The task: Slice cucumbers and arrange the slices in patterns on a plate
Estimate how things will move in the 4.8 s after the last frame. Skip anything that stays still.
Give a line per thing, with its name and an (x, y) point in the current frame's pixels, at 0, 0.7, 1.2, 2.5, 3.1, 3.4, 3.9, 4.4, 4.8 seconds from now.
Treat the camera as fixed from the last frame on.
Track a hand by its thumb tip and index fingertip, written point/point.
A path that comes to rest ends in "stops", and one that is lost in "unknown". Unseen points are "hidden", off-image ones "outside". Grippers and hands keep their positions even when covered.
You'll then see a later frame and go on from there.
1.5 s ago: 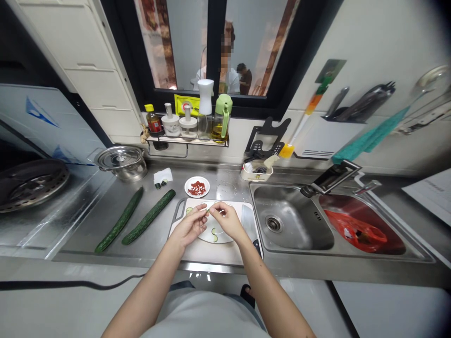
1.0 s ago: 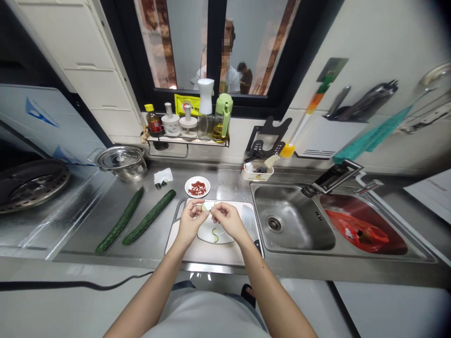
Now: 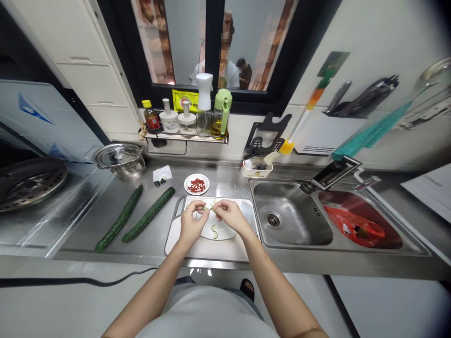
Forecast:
thin cucumber slice: (209, 209) (212, 229) (213, 231) stops
left hand: (206, 211)/(205, 205) (207, 227)/(207, 227) (208, 230)/(208, 231) stops
right hand: (213, 208)/(213, 211) (218, 224)/(217, 224) (218, 227)/(217, 228) stops

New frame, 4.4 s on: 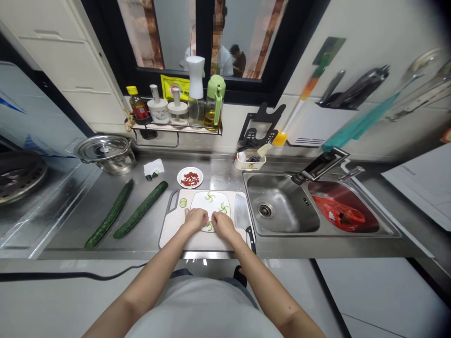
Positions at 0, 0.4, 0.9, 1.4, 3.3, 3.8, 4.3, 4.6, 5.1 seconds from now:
thin cucumber slice: (183, 203) (183, 203) (183, 203) (183, 203) hidden (201, 207) (202, 206) (202, 204) (200, 203)
right hand: (215, 219)/(213, 221) (215, 219)/(213, 221) (218, 219)/(213, 219) (218, 221)/(213, 222) (220, 214)/(216, 211) (207, 207)/(204, 208) stops

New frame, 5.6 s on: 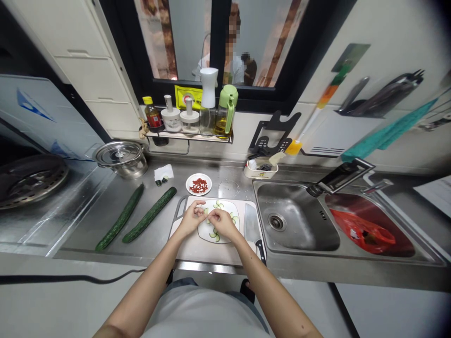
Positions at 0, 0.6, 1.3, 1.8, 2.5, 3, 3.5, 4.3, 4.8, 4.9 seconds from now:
left hand: (209, 214)/(205, 204) (207, 214)/(205, 206) (202, 213)/(206, 208) (203, 214)/(206, 211) (203, 213)/(207, 211) (203, 213)/(206, 210) (203, 213)/(206, 210) (198, 212)/(203, 208) (184, 208)/(185, 204) (183, 210)/(183, 205)
right hand: (210, 216)/(208, 219) (208, 216)/(207, 219) (209, 216)/(207, 218) (209, 218)/(207, 216) (207, 219)/(207, 218) (207, 218)/(207, 217) (207, 219)/(206, 217) (207, 218)/(207, 218) (228, 215)/(225, 210) (237, 218)/(234, 214)

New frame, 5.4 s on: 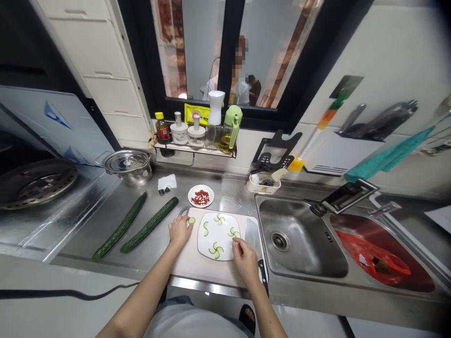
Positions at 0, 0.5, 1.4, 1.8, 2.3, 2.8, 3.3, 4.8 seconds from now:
thin cucumber slice: (192, 221) (202, 226) (214, 239) (214, 240) (210, 242) (207, 237) (204, 229) (206, 231)
left hand: (191, 222)/(190, 219) (201, 223)/(200, 222) (211, 232)/(216, 241) (213, 239)/(214, 234) (214, 243)/(209, 236) (207, 239)/(205, 234) (203, 231)/(202, 228) (203, 232)/(207, 230)
right hand: (236, 243)/(232, 241) (228, 238)/(226, 235) (217, 234)/(217, 240) (217, 236)/(215, 241) (215, 240)/(214, 246) (213, 237)/(212, 239) (210, 227)/(209, 228) (210, 226)/(210, 226)

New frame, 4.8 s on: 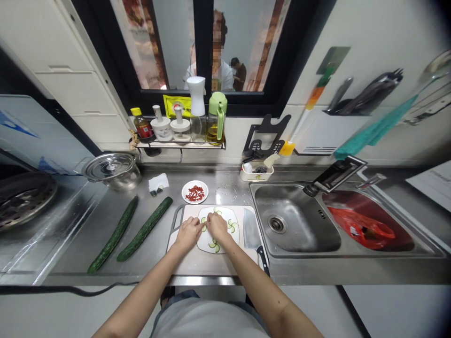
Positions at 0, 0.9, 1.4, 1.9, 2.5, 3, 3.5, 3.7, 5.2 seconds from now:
left hand: (201, 228)/(205, 225) (201, 230)/(203, 230) (202, 229)/(203, 231) (202, 229)/(201, 232) (199, 218)/(202, 216) (180, 209)/(181, 206) (186, 199)/(187, 197) (187, 194)/(189, 194) (202, 192)/(202, 194)
right hand: (208, 220)/(208, 221) (210, 220)/(209, 221) (210, 221)/(208, 220) (215, 218)/(213, 217) (230, 217)/(226, 215) (244, 221)/(241, 217) (235, 228)/(232, 225) (235, 228)/(232, 225) (228, 209)/(226, 209)

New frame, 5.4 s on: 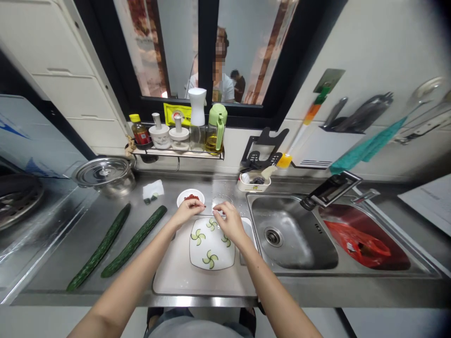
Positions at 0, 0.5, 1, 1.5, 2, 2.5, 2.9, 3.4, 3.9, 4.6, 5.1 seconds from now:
small red garnish piece: (204, 207) (210, 213) (206, 219) (211, 222) stops
small red garnish piece: hidden hidden hidden hidden hidden hidden hidden hidden hidden (187, 201) (201, 203)
left hand: (205, 207)/(204, 208) (210, 213)/(208, 214) (204, 220)/(204, 219) (209, 220)/(208, 221) (211, 220)/(209, 222) (210, 220)/(209, 222) (200, 212)/(201, 213) (176, 208)/(176, 209) (183, 201)/(182, 202) (187, 201)/(187, 202) (202, 201)/(202, 202)
right hand: (216, 211)/(213, 211) (213, 212)/(211, 212) (214, 220)/(214, 221) (213, 222)/(213, 223) (213, 222)/(213, 223) (214, 222)/(213, 223) (224, 215)/(221, 216) (228, 237)/(225, 240) (225, 242)/(222, 245) (227, 242)/(225, 245) (223, 220)/(220, 221)

